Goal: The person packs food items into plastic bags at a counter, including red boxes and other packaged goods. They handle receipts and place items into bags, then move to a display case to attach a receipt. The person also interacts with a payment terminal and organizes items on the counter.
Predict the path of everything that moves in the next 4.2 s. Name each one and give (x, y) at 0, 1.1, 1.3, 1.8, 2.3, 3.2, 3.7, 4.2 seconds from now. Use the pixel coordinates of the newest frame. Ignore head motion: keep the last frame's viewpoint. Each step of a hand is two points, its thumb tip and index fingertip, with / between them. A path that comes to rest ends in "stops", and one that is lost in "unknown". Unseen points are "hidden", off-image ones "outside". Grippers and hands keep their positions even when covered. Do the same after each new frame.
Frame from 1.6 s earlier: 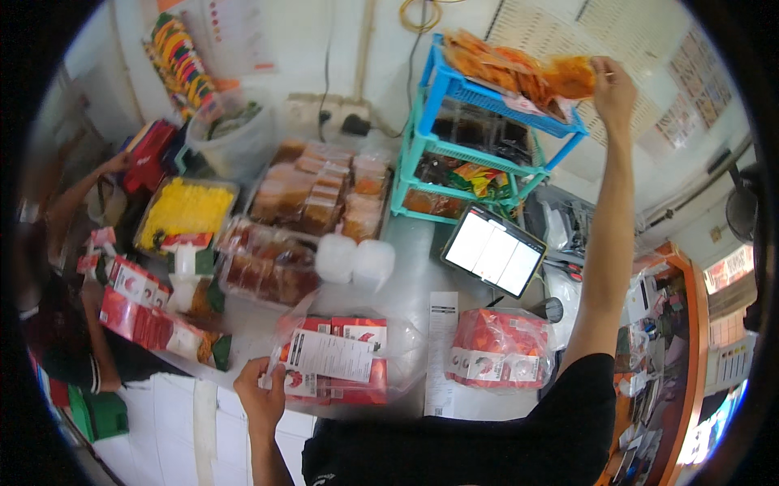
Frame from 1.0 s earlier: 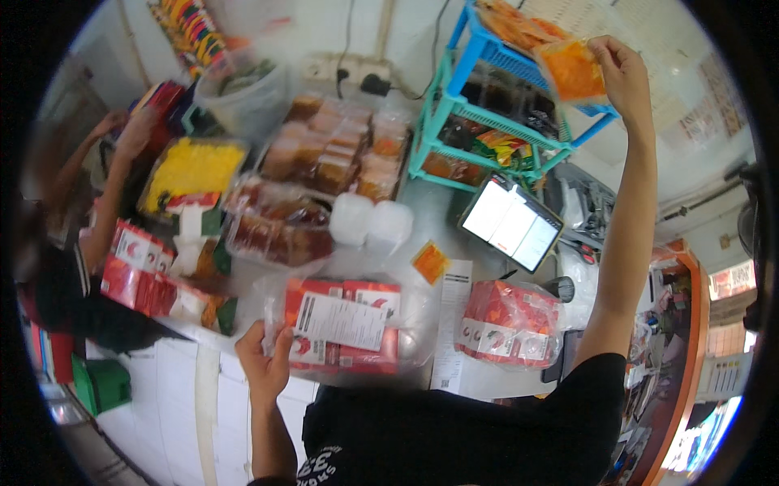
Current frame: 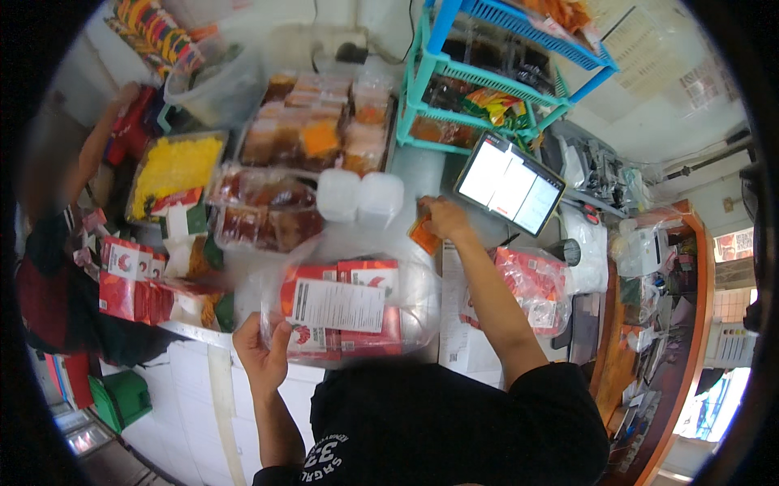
clear plastic bag of red boxes with receipt: (346, 306) (346, 313) (340, 307) (356, 336) (381, 323) (370, 340) (332, 368) (351, 320)
long receipt with QR code: (454, 318) (454, 318) (454, 318) (454, 318) (454, 318) (454, 318) (454, 318) (450, 343)
left hand: (284, 321)/(282, 325) (293, 339)/(295, 308) (264, 333)/(273, 302) (349, 352)/(342, 323) (373, 362)/(369, 312) (361, 362)/(376, 369) (297, 411)/(319, 405) (364, 342)/(369, 331)
right hand: (425, 224)/(428, 214) (373, 354)/(364, 316) (448, 310)/(450, 276) (350, 328)/(327, 310) (333, 363)/(334, 354) (410, 378)/(408, 356) (389, 191)/(390, 182) (461, 246)/(458, 232)

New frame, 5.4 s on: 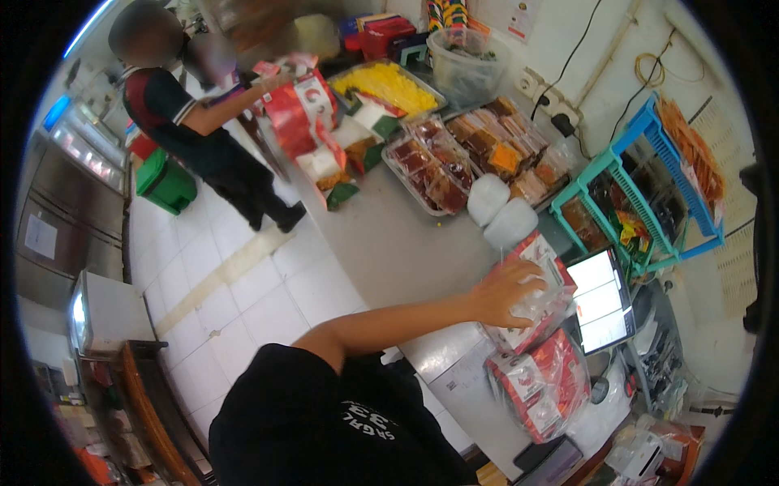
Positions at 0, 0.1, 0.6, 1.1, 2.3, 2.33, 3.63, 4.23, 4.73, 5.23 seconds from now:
red meal box with fried chicken and rice: (329, 174) (329, 174) (329, 174) (337, 176) (386, 250) (387, 250) (388, 202) stops
left hand: (528, 315)/(538, 289) (481, 315)/(487, 290) (314, 199)/(312, 195) (310, 182)/(314, 171) (356, 214)/(354, 215) (356, 214)/(353, 215) (352, 206)/(348, 204) (449, 360)/(465, 353) (445, 360)/(463, 357) (446, 360)/(461, 358)
right hand: (461, 400)/(458, 394) (438, 410)/(435, 405) (354, 252)/(361, 254) (361, 204)/(373, 199) (421, 283)/(425, 284) (420, 283)/(424, 285) (472, 336)/(474, 332) (473, 389)/(473, 399) (456, 394)/(449, 402) (447, 399)/(442, 409)

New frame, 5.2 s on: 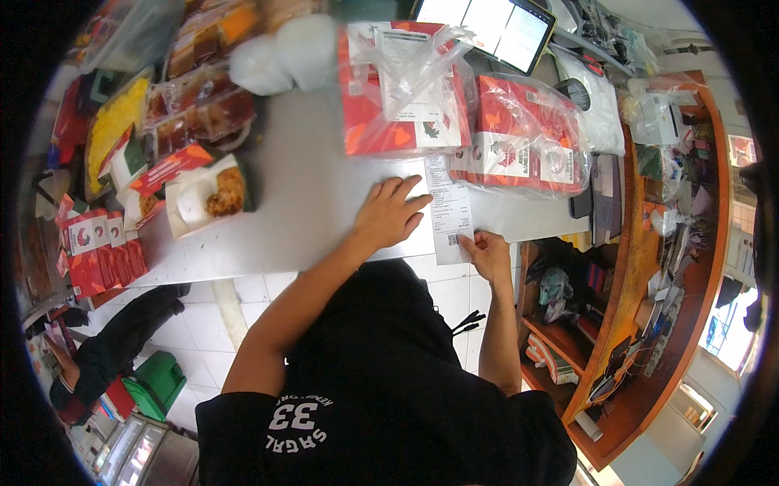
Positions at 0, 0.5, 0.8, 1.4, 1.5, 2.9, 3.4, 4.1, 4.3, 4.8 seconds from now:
left hand: (419, 216)/(428, 199) (352, 241)/(350, 264) outside (234, 480)/(302, 448) (294, 406)/(336, 379) (482, 280)/(479, 276) (482, 287)/(480, 282) (511, 260)/(508, 260) (523, 270)/(519, 269) (516, 302)/(512, 298)
right hand: (463, 238)/(470, 248) (469, 247)/(484, 253) (467, 240)/(488, 240) (426, 270)/(444, 270) (429, 283)/(443, 285) (617, 345)/(621, 350) (638, 326)/(637, 321) (657, 337)/(658, 337) (648, 330)/(659, 326) (646, 325)/(658, 322)

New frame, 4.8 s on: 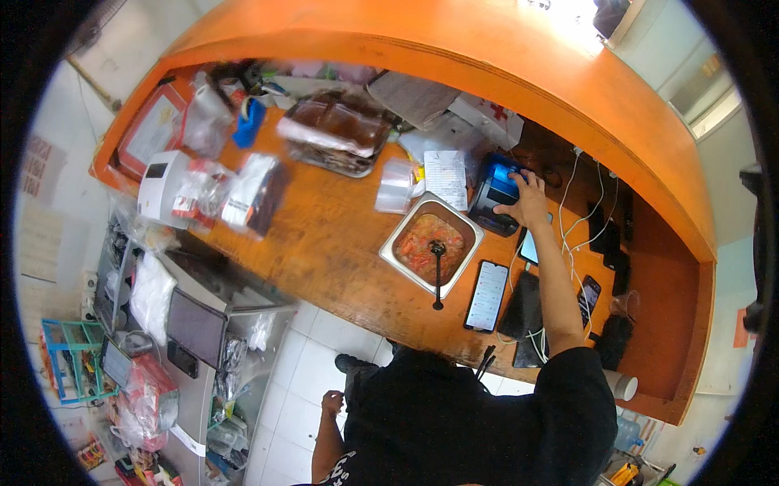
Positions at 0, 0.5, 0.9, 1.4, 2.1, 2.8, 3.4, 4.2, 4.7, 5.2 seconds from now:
left hand: (345, 392)/(343, 389) (355, 382)/(350, 381) (358, 377)/(350, 381) (356, 372)/(354, 381) (355, 389)/(355, 396) (343, 382)/(342, 382) (340, 372)/(339, 373) (340, 378)/(338, 378) (333, 365)/(332, 365) (338, 373)/(338, 374)
right hand: (500, 212)/(513, 175) (498, 211)/(513, 174) (498, 211)/(512, 174) (503, 207)/(516, 167) (503, 202)/(520, 163) (495, 266)/(501, 236) (511, 242)/(520, 221) (511, 180)/(514, 177) (510, 176)/(513, 174) (515, 172)/(516, 169)

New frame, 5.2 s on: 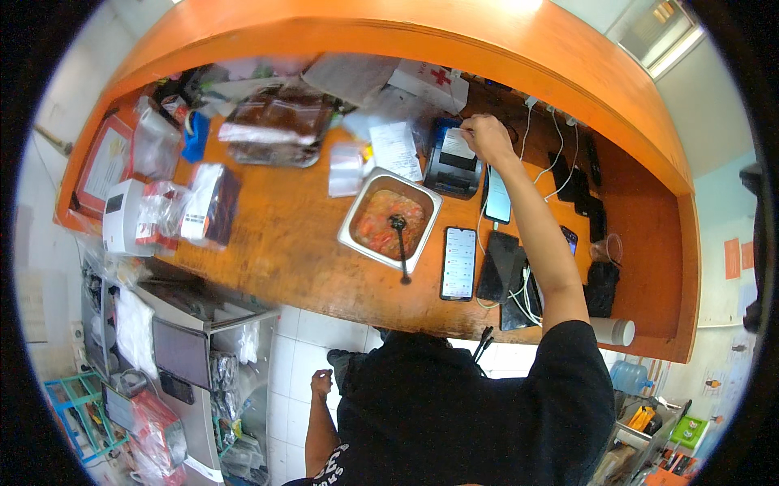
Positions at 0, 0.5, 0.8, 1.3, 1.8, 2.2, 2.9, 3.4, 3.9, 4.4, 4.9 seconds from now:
white printed receipt: (458, 143) (459, 143) (459, 143) (459, 140) (462, 139) (464, 138) (476, 147) (531, 264) (450, 325) (398, 316) (398, 322)
left hand: (330, 370)/(330, 370) (334, 371)/(334, 371) (334, 369)/(334, 369) (337, 367)/(335, 367) (337, 366)/(334, 366) (335, 365)/(334, 364) (337, 363)/(336, 365) (357, 353)/(354, 350) (425, 353)/(427, 335) (392, 342)/(389, 326) (398, 342)/(391, 326)
right hand: (465, 133)/(466, 129) (475, 137)/(475, 133) (478, 142)/(477, 137) (478, 142)/(478, 138) (482, 147)/(482, 141) (486, 146)/(486, 140) (499, 178)/(499, 174) (536, 283)/(535, 281) (491, 305)/(489, 295) (544, 277)/(543, 259) (559, 295)/(557, 284)

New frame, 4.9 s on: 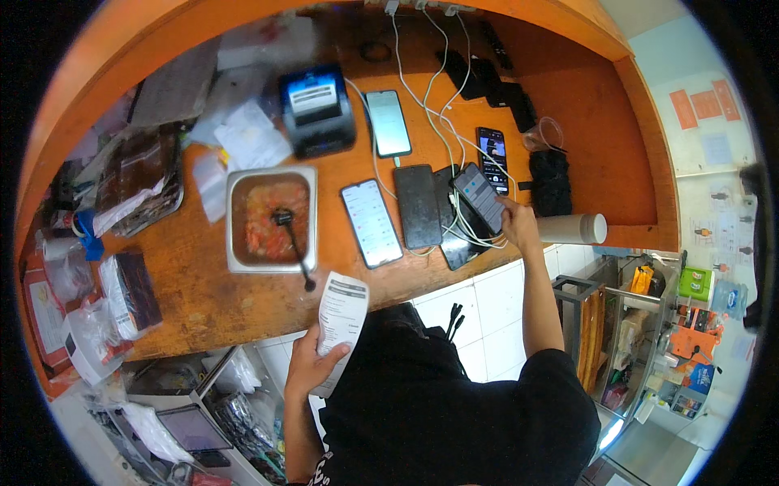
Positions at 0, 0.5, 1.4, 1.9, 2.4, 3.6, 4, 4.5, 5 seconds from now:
white printed receipt: (340, 321) (327, 320) (255, 350) (278, 339) (290, 362) outside outside outside outside
white printed receipt: (313, 98) (313, 98) (299, 93) (299, 84) (284, 93) outside outside outside outside
left hand: (346, 345)/(333, 329) (338, 348)/(325, 323) (272, 366)/(230, 345) (296, 356)/(256, 334) (304, 374)/(263, 358) outside outside outside outside
right hand: (506, 210)/(498, 198) (496, 200)/(490, 190) (321, 91)/(308, 63) (316, 60)/(318, 51) (315, 57)/(316, 51) (395, 484)/(390, 484) outside outside outside

